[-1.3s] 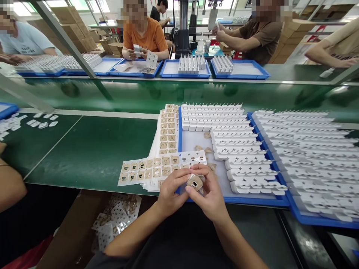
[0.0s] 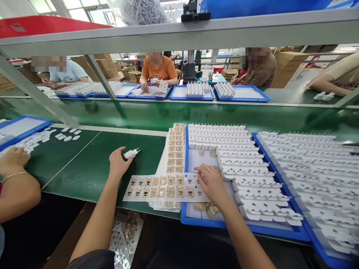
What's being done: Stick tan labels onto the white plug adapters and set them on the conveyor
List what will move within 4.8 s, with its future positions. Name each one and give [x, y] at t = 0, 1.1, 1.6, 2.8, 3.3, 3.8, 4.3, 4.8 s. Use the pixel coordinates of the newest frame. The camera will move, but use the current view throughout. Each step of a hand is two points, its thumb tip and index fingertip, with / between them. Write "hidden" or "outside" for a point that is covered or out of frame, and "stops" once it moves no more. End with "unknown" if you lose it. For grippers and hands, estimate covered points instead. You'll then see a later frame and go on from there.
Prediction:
white plug adapter: hidden hidden hidden hidden hidden [231, 175] [196, 169] [200, 173]
white sheet of tan labels: [167, 188] [169, 192] [166, 194] [171, 188] [165, 172] [160, 171] stops
tan label: hidden [180, 195] [183, 193] [204, 182] [196, 189] [199, 216] [197, 195] [200, 183]
left hand: [133, 157]/[127, 148] [185, 182]/[187, 175] [185, 182]/[189, 174] [181, 179]/[186, 171] [182, 168]/[186, 158] [231, 180]/[229, 171] [191, 170]/[189, 159] [195, 171]/[201, 168]
right hand: [200, 174]/[194, 170] [190, 186]/[187, 189] [190, 187]/[190, 187] [205, 180]/[202, 180] [200, 187]/[197, 190] [205, 212]/[201, 213] [205, 191]/[202, 194] [208, 180]/[203, 180]

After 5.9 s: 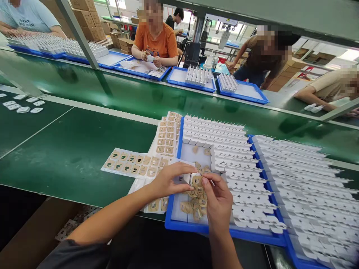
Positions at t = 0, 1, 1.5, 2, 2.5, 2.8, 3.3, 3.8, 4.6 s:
left hand: [194, 189]/[198, 172] [194, 189]/[198, 173] [194, 189]/[196, 172] [193, 192]/[193, 176] [194, 191]/[194, 179] [194, 190]/[196, 181] [193, 190]/[196, 181] [192, 189]/[197, 181] [192, 186]/[193, 175]
right hand: [204, 179]/[202, 176] [200, 179]/[201, 176] [196, 177]/[201, 169] [200, 177]/[194, 170] [200, 179]/[194, 172] [195, 181]/[194, 174] [199, 180]/[193, 176] [190, 182]/[194, 176] [200, 178]/[199, 171]

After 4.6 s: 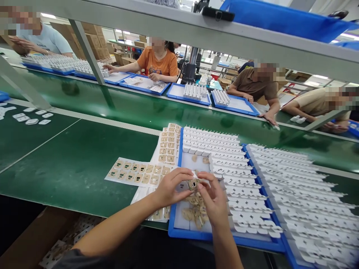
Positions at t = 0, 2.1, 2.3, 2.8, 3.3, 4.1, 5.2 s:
white plug adapter: [193, 182] [197, 188] [197, 184] [194, 185] [184, 167] [76, 135] [80, 135]
white sheet of tan labels: [148, 174] [148, 174] [148, 174] [148, 174] [148, 174] [148, 174] [163, 185]
tan label: [193, 184] [198, 190] [197, 184] [195, 187] hidden hidden hidden
left hand: [193, 191]/[194, 181] [196, 198]/[199, 187] [194, 195]/[197, 185] [193, 195]/[196, 181] [183, 176]/[183, 161] [82, 139]/[70, 134] [184, 175]/[181, 172]

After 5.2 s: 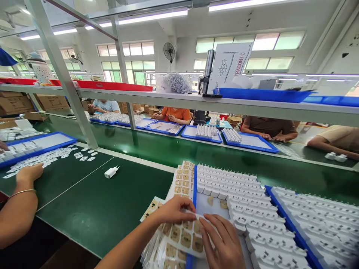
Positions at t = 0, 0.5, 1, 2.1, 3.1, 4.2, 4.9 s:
white plug adapter: hidden hidden hidden hidden [207, 215] [203, 222] [204, 226]
white sheet of tan labels: [177, 228] [170, 225] [172, 233] [180, 222] [169, 214] stops
tan label: hidden hidden hidden [208, 268] [208, 248] [208, 230] [207, 228]
left hand: [198, 219]/[195, 216] [194, 229]/[200, 218] [197, 238]/[201, 221] [204, 217]/[207, 213] [211, 227]/[207, 201] [203, 234]/[208, 214] [206, 237]/[210, 217]

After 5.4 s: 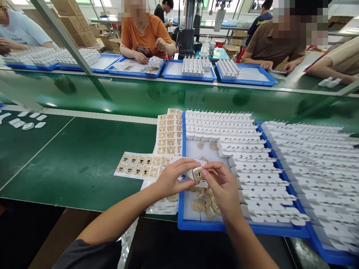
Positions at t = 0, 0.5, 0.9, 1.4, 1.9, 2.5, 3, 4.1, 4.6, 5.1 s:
white plug adapter: [196, 173] [195, 174] [196, 173] [198, 177] [198, 180] [197, 177] [194, 178] [196, 180] [195, 177] [138, 134]
white sheet of tan labels: [155, 167] [155, 167] [155, 167] [155, 167] [155, 167] [155, 167] [155, 167] [155, 167] [155, 167] [168, 171]
tan label: [198, 174] [197, 175] [195, 174] [194, 179] [195, 182] [196, 178] [193, 179] [197, 180] [197, 177] hidden
left hand: [197, 181]/[202, 166] [197, 181]/[202, 165] [196, 179]/[197, 166] [195, 180]/[198, 173] [194, 181]/[200, 176] [194, 182]/[198, 174] [195, 182]/[195, 171] [198, 190]/[200, 173] [197, 188]/[199, 170] [138, 140]/[128, 128]
right hand: [203, 169]/[205, 169] [200, 171]/[202, 169] [196, 173]/[196, 165] [196, 174]/[196, 170] [198, 173]/[197, 173] [189, 180]/[194, 170] [200, 173]/[194, 168] unknown

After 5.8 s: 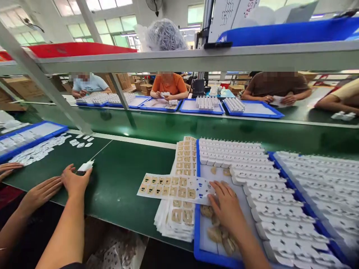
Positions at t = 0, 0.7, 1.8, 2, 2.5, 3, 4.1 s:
tan label: hidden hidden [195, 197] [194, 198] [193, 200] [192, 195] [192, 181]
right hand: [211, 195]/[209, 185] [200, 200]/[196, 193] [202, 196]/[199, 199] [200, 194]/[197, 196] [195, 200]/[194, 195] [198, 197]/[195, 197] [198, 177]/[197, 181]

